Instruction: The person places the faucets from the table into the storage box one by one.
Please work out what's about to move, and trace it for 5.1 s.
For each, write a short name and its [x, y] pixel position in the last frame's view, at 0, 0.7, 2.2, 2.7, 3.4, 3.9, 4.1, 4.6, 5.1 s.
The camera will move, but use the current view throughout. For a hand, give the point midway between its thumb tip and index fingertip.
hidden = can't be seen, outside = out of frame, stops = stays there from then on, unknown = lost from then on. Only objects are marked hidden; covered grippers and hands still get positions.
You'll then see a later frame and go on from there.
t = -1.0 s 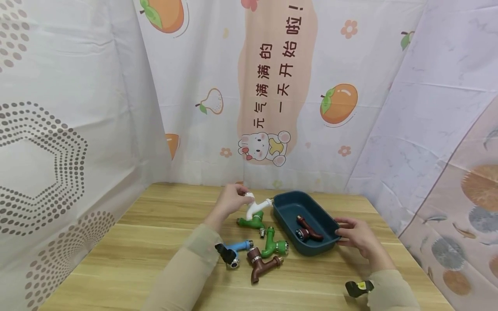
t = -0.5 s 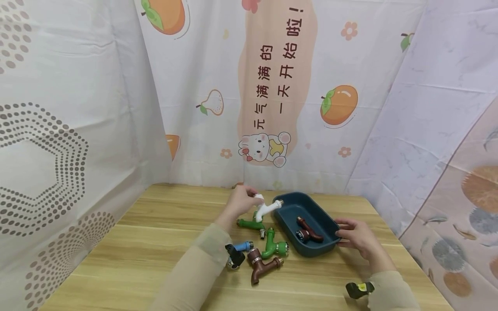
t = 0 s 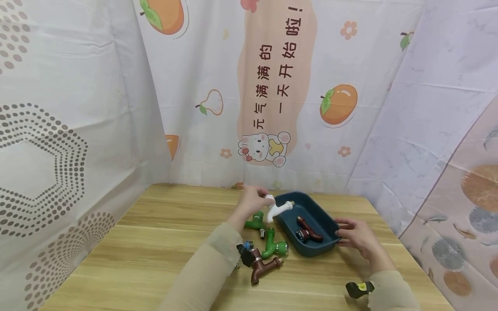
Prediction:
white faucet: [276, 210] [291, 212] [299, 222] stops
left hand: [270, 201] [284, 202] [294, 208] [293, 206] [292, 204] [289, 204] [286, 203] [278, 201] [269, 202]

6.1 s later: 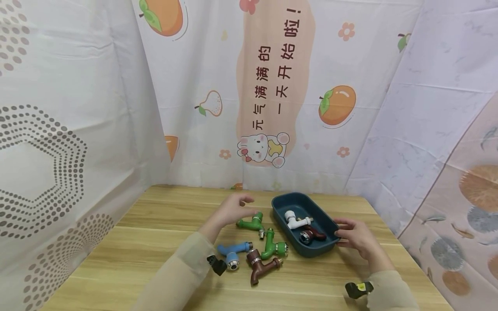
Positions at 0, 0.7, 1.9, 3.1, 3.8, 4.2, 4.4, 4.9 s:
left hand: [255, 208] [246, 213] [237, 226] [229, 241] [226, 248] [224, 251] [224, 253] [223, 255]

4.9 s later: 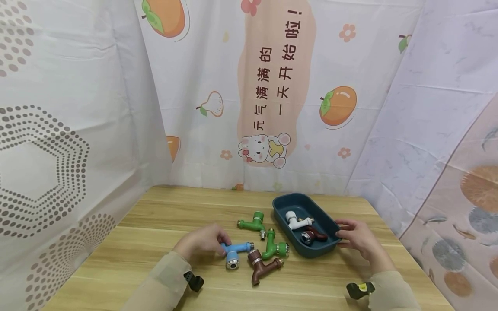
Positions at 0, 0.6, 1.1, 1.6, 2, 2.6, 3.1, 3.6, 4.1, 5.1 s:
light blue faucet: [233, 251] [234, 251] [234, 250] [235, 246] [236, 234] [234, 225] [234, 223] [235, 223] [238, 219] [251, 217]
left hand: [224, 255] [222, 256] [223, 256] [224, 253] [225, 242] [225, 232] [224, 230] [225, 230] [229, 226] [241, 223]

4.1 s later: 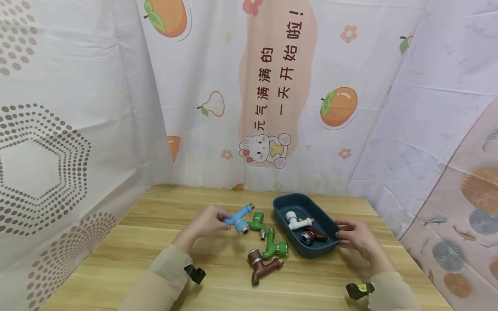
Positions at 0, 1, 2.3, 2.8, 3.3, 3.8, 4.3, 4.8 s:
light blue faucet: [238, 219] [251, 216] [270, 213] [277, 212] [288, 213] [295, 214] [302, 217] [306, 220]
left hand: [229, 226] [242, 222] [262, 218] [269, 218] [279, 218] [286, 220] [294, 223] [297, 226]

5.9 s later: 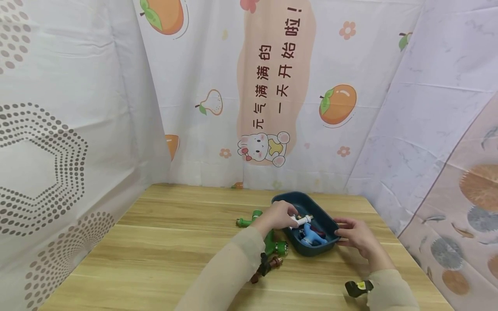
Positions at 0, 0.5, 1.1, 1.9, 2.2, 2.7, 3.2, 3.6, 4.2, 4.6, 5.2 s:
left hand: [297, 222] [296, 216] [287, 211] [277, 212] [273, 213] [267, 215] [261, 218] [256, 221] [253, 227] [254, 234] [254, 246]

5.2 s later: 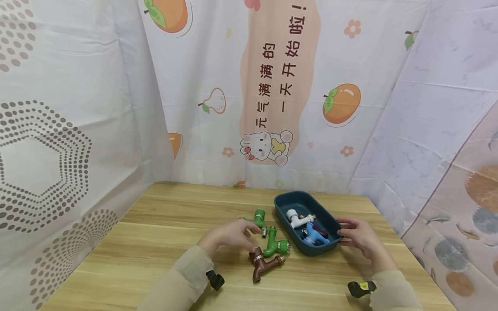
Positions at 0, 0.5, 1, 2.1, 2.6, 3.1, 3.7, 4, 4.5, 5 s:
left hand: [257, 245] [257, 249] [256, 253] [257, 258] stops

